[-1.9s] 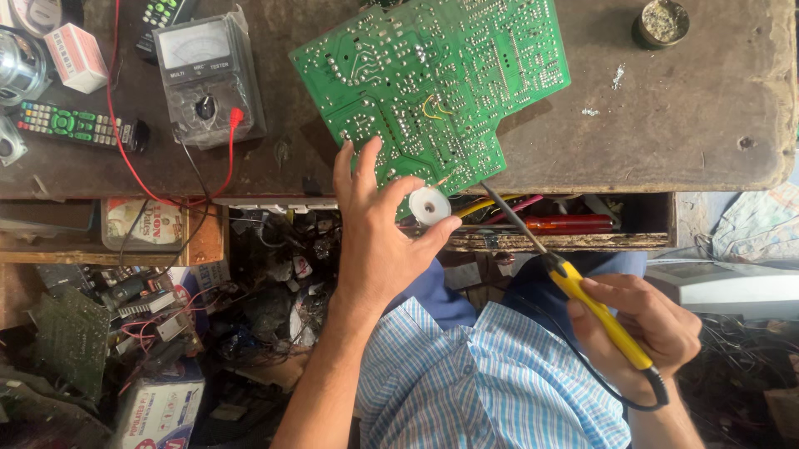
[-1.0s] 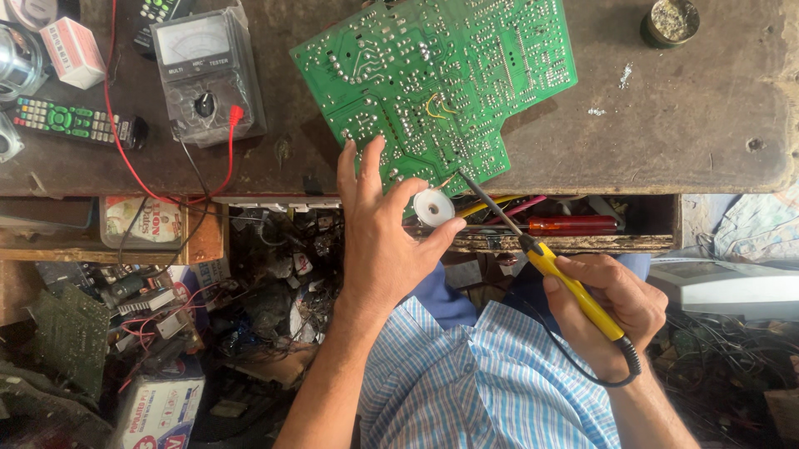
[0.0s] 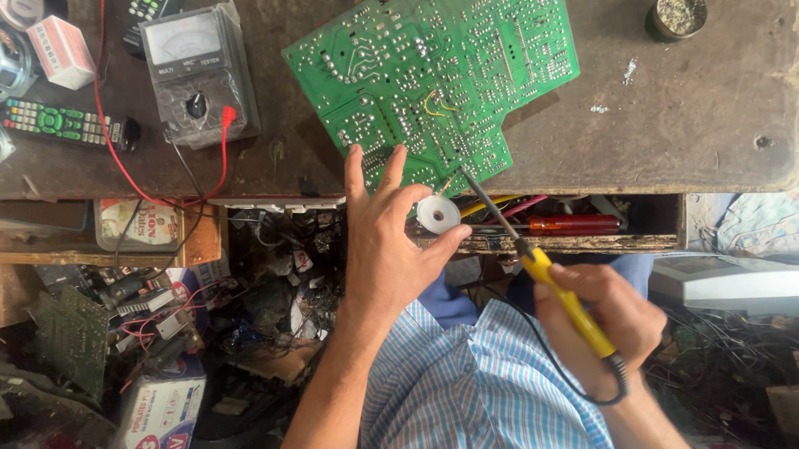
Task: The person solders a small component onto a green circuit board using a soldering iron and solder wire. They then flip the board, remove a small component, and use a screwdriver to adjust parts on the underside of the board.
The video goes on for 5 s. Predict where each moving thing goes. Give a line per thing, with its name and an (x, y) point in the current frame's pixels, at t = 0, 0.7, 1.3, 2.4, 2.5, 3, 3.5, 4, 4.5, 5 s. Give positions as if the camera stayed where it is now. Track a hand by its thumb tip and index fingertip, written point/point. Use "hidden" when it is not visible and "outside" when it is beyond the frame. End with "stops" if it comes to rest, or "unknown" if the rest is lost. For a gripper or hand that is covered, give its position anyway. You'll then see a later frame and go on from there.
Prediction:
yellow soldering iron: (539, 266) (528, 270) (565, 287) (545, 266) (545, 266) (549, 265) (548, 262) (548, 261) (567, 279) (562, 270)
left hand: (465, 235)/(428, 196) (466, 236)/(430, 196) (471, 249)/(436, 211) (473, 232)/(434, 198) (472, 232)/(433, 200) (472, 235)/(435, 201) (472, 237)/(436, 203) (471, 240)/(435, 203) (471, 242)/(436, 205) (472, 227)/(432, 195)
right hand: (546, 281)/(560, 271) (528, 291)/(542, 281) (573, 301)/(590, 292) (548, 284)/(563, 276) (547, 288)/(559, 276) (555, 283)/(567, 273) (554, 282)/(565, 268) (555, 281)/(568, 269) (579, 289)/(594, 280) (573, 280)/(589, 277)

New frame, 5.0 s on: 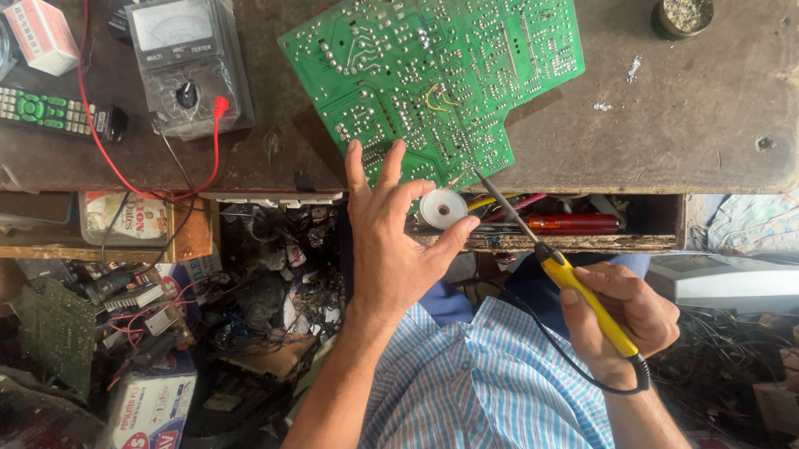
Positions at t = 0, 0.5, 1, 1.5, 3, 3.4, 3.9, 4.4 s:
yellow soldering iron: (558, 268) (551, 263) (565, 245) (576, 267) (610, 270) (712, 258) (701, 229) (577, 319)
small white solder spool: (443, 208) (440, 208) (443, 210) (443, 214) (441, 211) (236, 57) (267, 52) (267, 52)
left hand: (470, 225)/(430, 191) (467, 223)/(427, 190) (470, 224)/(431, 191) (470, 231)/(433, 193) (470, 227)/(431, 191) (270, 65)/(206, 34) (454, 230)/(447, 216) (417, 168)/(429, 167)
right hand: (570, 279)/(585, 276) (565, 277)/(578, 270) (590, 256)/(588, 259) (598, 281)/(602, 276) (658, 294)/(643, 283) (759, 334)/(745, 306) (700, 324)/(731, 272) (598, 361)/(601, 318)

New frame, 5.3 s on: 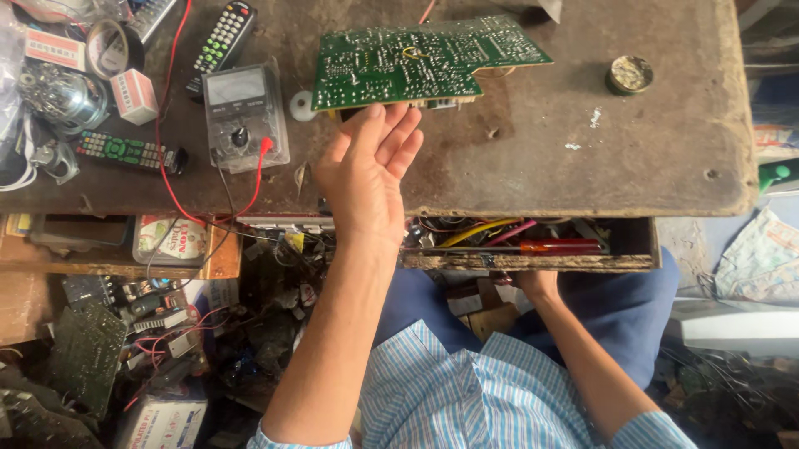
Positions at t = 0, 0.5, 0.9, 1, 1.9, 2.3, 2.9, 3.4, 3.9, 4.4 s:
green circuit board: (418, 60) (409, 42) (408, 41) (410, 45) (416, 43) (417, 44) (418, 46) (424, 89) (429, 95) (429, 97)
left hand: (376, 112)/(383, 102) (371, 90)/(380, 78) (381, 94)/(383, 77) (383, 96)/(383, 78) (496, 147)/(429, 85) (509, 145)/(426, 81) (450, 107)/(441, 90) (443, 167)/(437, 163) (441, 174)/(452, 171) (440, 174)/(449, 170)
right hand: (504, 233)/(505, 230) (485, 232)/(486, 224) (535, 290)/(535, 288) (551, 186)/(551, 180) (496, 65)/(495, 55) (496, 65)/(496, 53) (498, 72)/(499, 60) (491, 159)/(499, 153) (490, 169)/(501, 168) (489, 170)/(499, 170)

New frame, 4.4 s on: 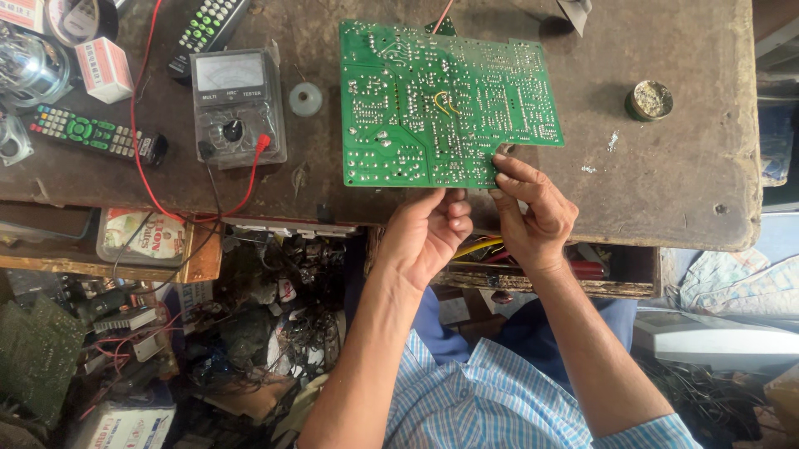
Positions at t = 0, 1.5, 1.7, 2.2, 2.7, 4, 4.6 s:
green circuit board: (446, 105) (443, 108) (442, 108) (446, 107) (433, 113) (424, 121) (424, 121)
small metal-tabbed transistor: hidden hidden hidden (423, 201) (440, 233) (511, 224) (516, 223)
left hand: (440, 181)/(450, 177) (437, 191)/(440, 190) (430, 190)/(433, 189) (415, 207)/(420, 205) (436, 235)/(443, 230) (515, 210)/(514, 201) (522, 243)/(520, 192)
right hand: (492, 181)/(504, 182) (498, 186)/(499, 186) (495, 188)/(496, 189) (493, 185)/(501, 185) (482, 190)/(480, 178) (519, 282)/(522, 275) (568, 263)/(576, 264)

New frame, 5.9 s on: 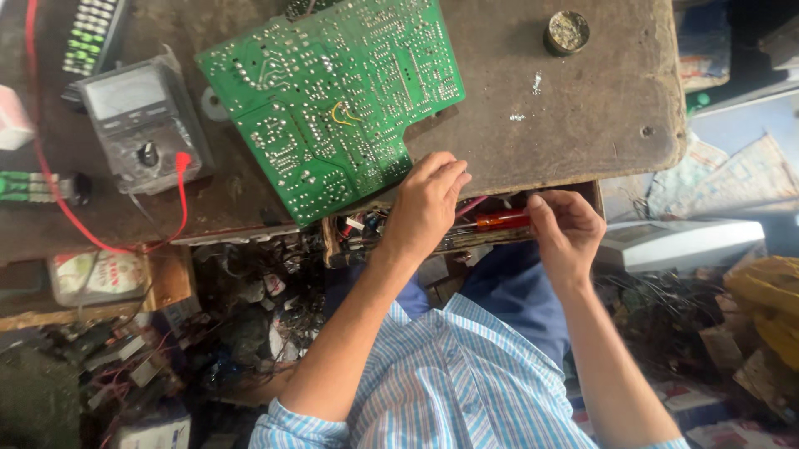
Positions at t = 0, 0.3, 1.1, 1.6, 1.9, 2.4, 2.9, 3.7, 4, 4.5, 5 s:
left hand: (469, 177)/(464, 162) (439, 229)/(432, 207) (404, 240)/(390, 202) (405, 236)/(395, 207) (405, 239)/(397, 210) (405, 244)/(396, 213) (401, 234)/(409, 219) (393, 225)/(404, 212) (397, 226)/(406, 214) (400, 224)/(408, 211) (399, 227)/(412, 218)
right hand: (535, 199)/(537, 200) (465, 213)/(451, 205) (425, 215)/(421, 191) (435, 240)/(422, 229) (428, 239)/(418, 229) (428, 232)/(416, 233) (423, 234)/(412, 237) (426, 235)/(413, 234) (424, 236)/(412, 233) (427, 228)/(414, 232) (428, 227)/(411, 238)

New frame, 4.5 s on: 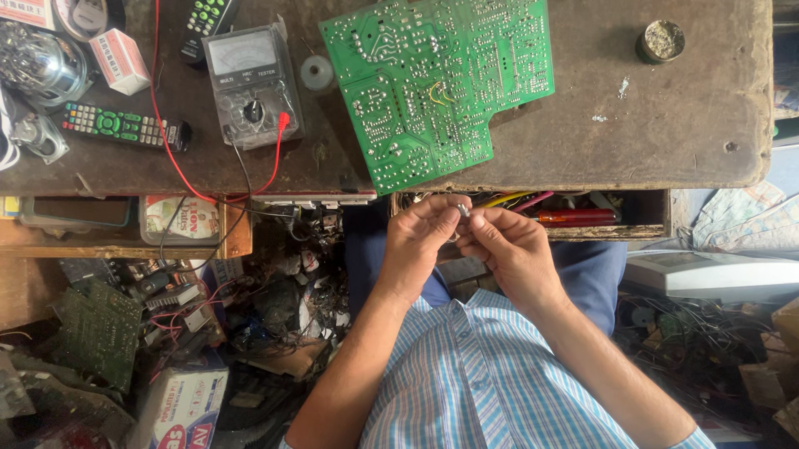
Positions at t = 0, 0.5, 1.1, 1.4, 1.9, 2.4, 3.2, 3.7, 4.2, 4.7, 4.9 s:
small metal-tabbed transistor: (463, 212) (464, 215) (464, 213) (465, 217) (444, 203) (419, 218) (428, 225) (418, 224) (436, 228) (452, 235) (445, 237)
wooden tool drawer: (532, 215) (532, 215) (532, 215) (532, 215) (532, 214) (527, 251) stops
red-handled screwdriver: (542, 217) (542, 217) (542, 217) (542, 217) (542, 217) (542, 217) (542, 217) (542, 217) (542, 217) (531, 289) (547, 266)
left hand: (456, 211)/(465, 201) (457, 214)/(469, 208) (457, 217)/(466, 203) (461, 219)/(474, 209) (438, 207)/(449, 193) (415, 224)/(424, 209) (417, 230)/(427, 215) (411, 232)/(415, 216) (431, 236)/(434, 219) (448, 242)/(449, 228) (441, 245)/(442, 232)
right hand: (480, 220)/(466, 222) (482, 219)/(464, 228) (487, 219)/(469, 227) (488, 218)/(466, 229) (478, 246)/(481, 219) (516, 300)/(499, 284) (668, 257)/(681, 235) (642, 260)/(646, 240) (640, 254)/(643, 239) (517, 300)/(520, 283) (516, 273)/(519, 261)

